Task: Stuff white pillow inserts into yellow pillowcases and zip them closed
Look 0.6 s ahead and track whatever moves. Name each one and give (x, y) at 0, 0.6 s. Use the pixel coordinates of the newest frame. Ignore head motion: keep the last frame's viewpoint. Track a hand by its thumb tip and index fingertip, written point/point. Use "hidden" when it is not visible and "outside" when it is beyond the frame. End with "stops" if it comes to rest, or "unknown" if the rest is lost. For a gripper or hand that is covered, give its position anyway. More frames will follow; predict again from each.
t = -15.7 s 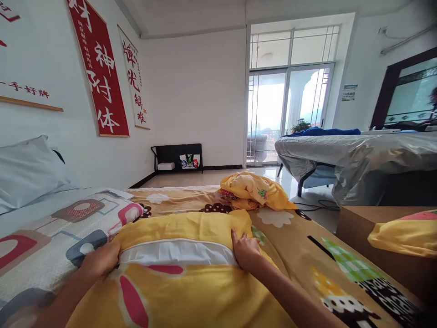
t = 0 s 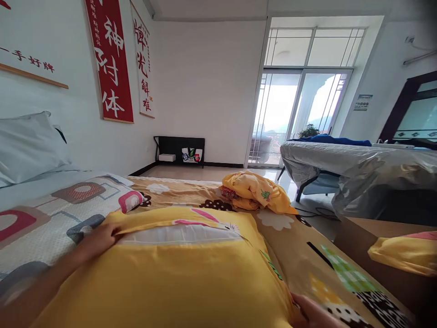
white pillow insert: (179, 236) (167, 239)
right hand: (294, 313)/(279, 288) (215, 256)/(217, 265)

